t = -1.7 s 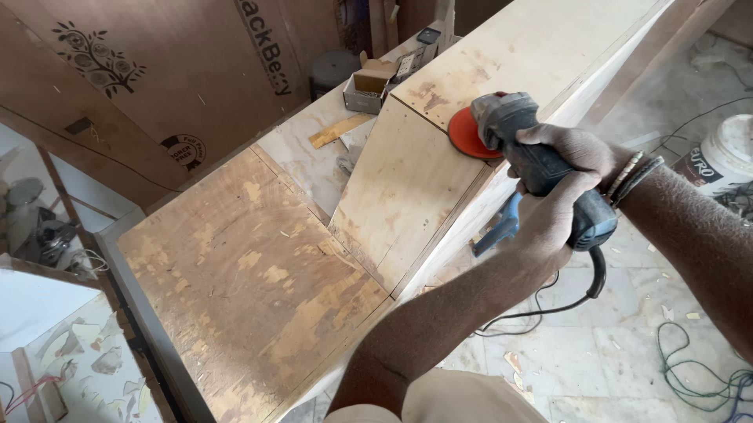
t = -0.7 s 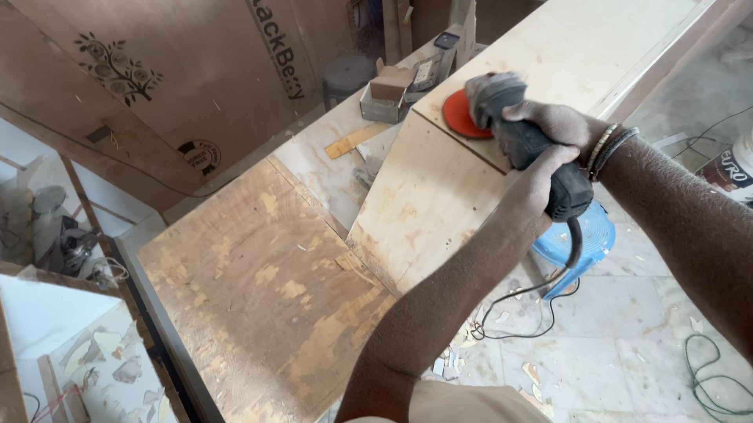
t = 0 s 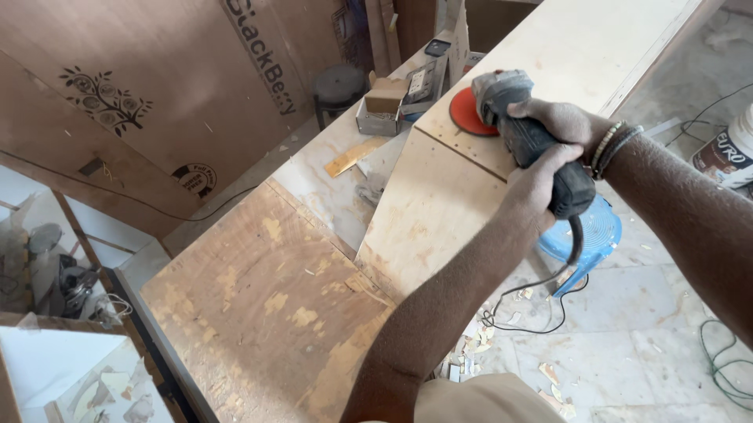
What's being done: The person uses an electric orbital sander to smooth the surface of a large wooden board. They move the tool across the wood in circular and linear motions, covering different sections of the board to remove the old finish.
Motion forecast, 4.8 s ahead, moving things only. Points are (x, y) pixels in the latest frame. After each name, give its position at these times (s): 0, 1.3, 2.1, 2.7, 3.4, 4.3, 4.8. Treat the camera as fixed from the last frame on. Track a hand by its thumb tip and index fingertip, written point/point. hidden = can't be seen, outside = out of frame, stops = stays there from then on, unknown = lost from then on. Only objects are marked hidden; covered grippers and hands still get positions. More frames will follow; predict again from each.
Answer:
corded sander with orange disc: (526, 135) (609, 76) (584, 73) (614, 72) (587, 95) (541, 109) (608, 60)
left hand: (574, 147)/(572, 152) (655, 78)/(651, 83) (633, 70)/(616, 76) (665, 73)/(658, 77) (639, 72)/(622, 76) (601, 85)/(575, 91) (663, 51)/(651, 56)
right hand: (508, 109)/(500, 135) (590, 53)/(578, 79) (570, 53)/(557, 79) (592, 53)/(581, 79) (577, 82)/(569, 106) (522, 95)/(513, 115) (596, 37)/(582, 62)

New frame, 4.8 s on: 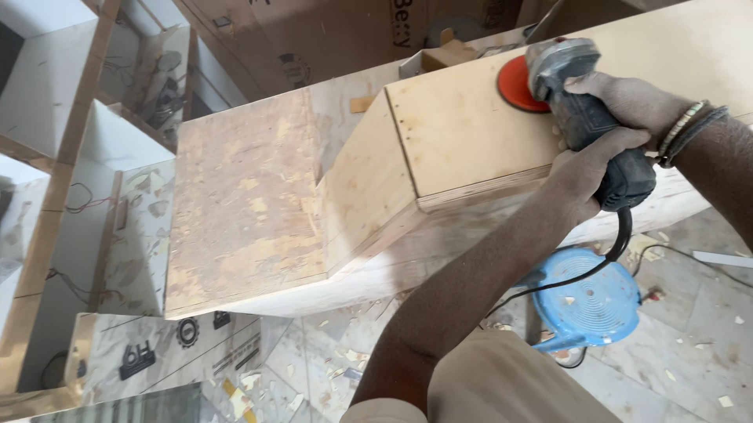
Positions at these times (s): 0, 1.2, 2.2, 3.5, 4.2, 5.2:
corded sander with orange disc: (582, 116) (616, 138) (560, 93) (261, 267) (285, 261) (280, 274)
left hand: (638, 135)/(640, 138) (674, 158)/(676, 157) (616, 99)/(606, 103) (279, 313)/(288, 302) (272, 313)/(281, 307) (277, 326)/(288, 319)
right hand: (573, 83)/(565, 107) (603, 111)/(588, 132) (554, 64)/(563, 81) (250, 283)/(262, 272) (270, 271)/(277, 271) (267, 285)/(276, 280)

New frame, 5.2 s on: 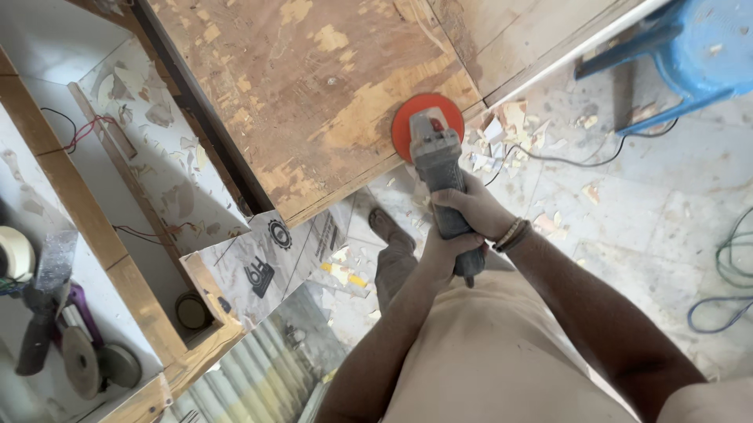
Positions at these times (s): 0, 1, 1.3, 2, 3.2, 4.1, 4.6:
corded sander with orange disc: (440, 176) (462, 177) (459, 173) (447, 171) (385, 209) (373, 232) (394, 211)
left hand: (481, 237)/(478, 223) (504, 235)/(492, 207) (502, 230)/(488, 204) (487, 230)/(471, 203) (434, 258)/(434, 247) (425, 272)/(410, 252) (439, 260)/(439, 244)
right hand: (440, 198)/(434, 186) (457, 195)/(452, 187) (458, 190)/(453, 182) (443, 190)/(439, 183) (382, 228)/(379, 217) (373, 250)/(371, 243) (393, 227)/(389, 223)

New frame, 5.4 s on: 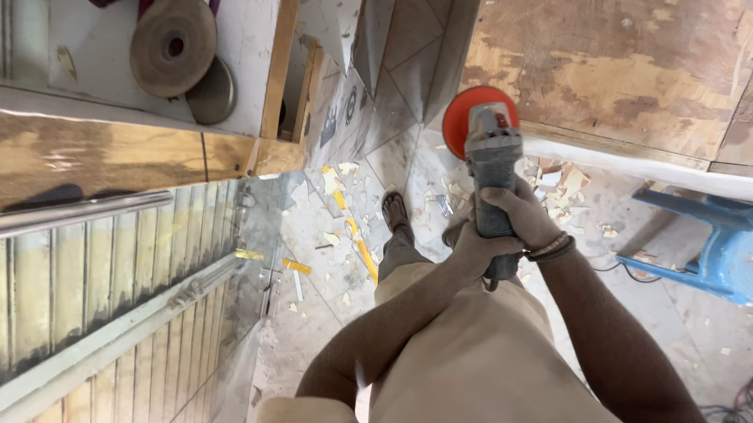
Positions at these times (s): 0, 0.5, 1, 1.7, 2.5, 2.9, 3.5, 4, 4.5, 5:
corded sander with orange disc: (494, 176) (491, 152) (520, 168) (550, 186) (600, 180) (544, 153) (586, 160) (622, 174) (635, 185) (678, 171)
left hand: (519, 243)/(509, 223) (515, 224)/(510, 212) (541, 236)/(534, 220) (562, 260)/(558, 245) (595, 250)/(596, 240) (554, 221)/(555, 215) (584, 229)/(582, 223) (614, 238)/(607, 235) (631, 258)/(623, 252) (669, 242)/(661, 236)
right hand: (487, 193)/(476, 182) (487, 173)/(477, 161) (515, 181)/(504, 168) (545, 200)/(534, 187) (599, 181)/(582, 181) (544, 157)/(534, 152) (587, 163)/(569, 162) (621, 177)/(598, 174) (639, 196)/(621, 190) (682, 176)/(660, 174)

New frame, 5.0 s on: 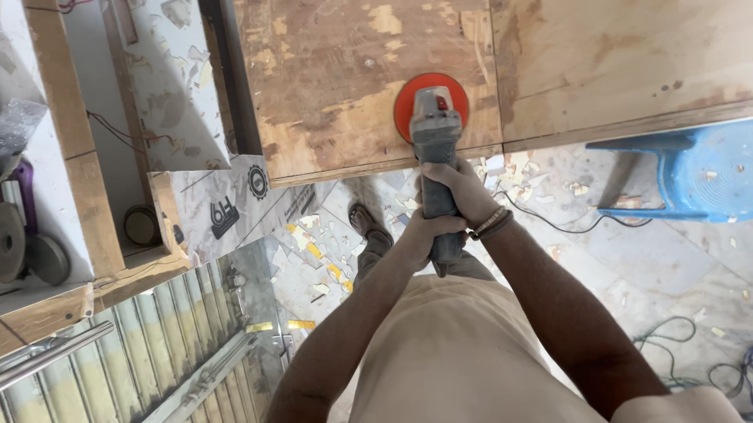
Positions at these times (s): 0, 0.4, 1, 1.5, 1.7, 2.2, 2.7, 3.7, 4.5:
corded sander with orange disc: (437, 159) (459, 155) (429, 130) (402, 184) (432, 171) (398, 173) (335, 187) (363, 175) (364, 158)
left hand: (461, 222)/(462, 216) (484, 217)/(481, 205) (456, 190)/(459, 191) (441, 240)/(442, 229) (461, 230)/(462, 218) (432, 226)/(431, 218) (376, 236)/(381, 226) (393, 224)/(399, 224) (390, 211)/(397, 205)
right hand: (430, 166)/(425, 167) (453, 159)/(447, 162) (422, 134)/(417, 138) (394, 193)/(391, 193) (421, 178)/(417, 179) (390, 182)/(384, 177) (328, 197)/(330, 195) (354, 178)/(354, 182) (351, 160)/(353, 163)

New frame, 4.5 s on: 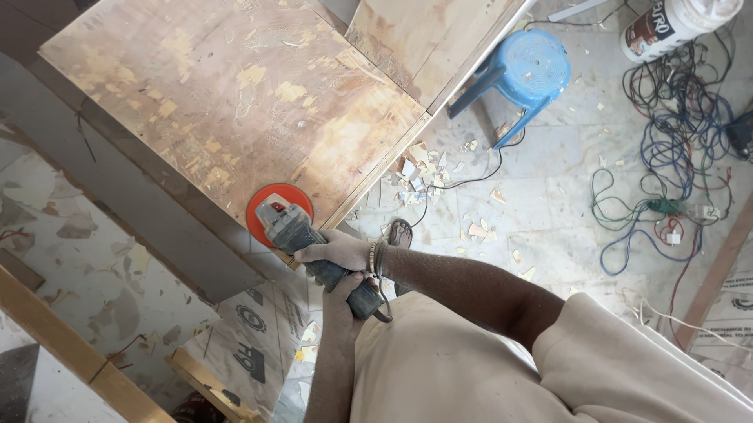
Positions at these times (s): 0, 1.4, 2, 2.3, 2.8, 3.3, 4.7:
corded sander with orange disc: (308, 246) (326, 261) (305, 268) (325, 291) (348, 268) (379, 191) (379, 163)
left hand: (358, 275)/(361, 266) (382, 296)/(379, 283) (364, 297)/(367, 287) (389, 317)/(387, 305) (404, 299)/(403, 289) (419, 228)/(421, 213) (394, 216)/(396, 214)
right hand: (298, 255)/(301, 255) (324, 270)/(325, 273) (301, 273)/(305, 275) (320, 309)/(319, 302) (344, 275)/(342, 278) (381, 181)/(378, 186) (374, 162)/(367, 168)

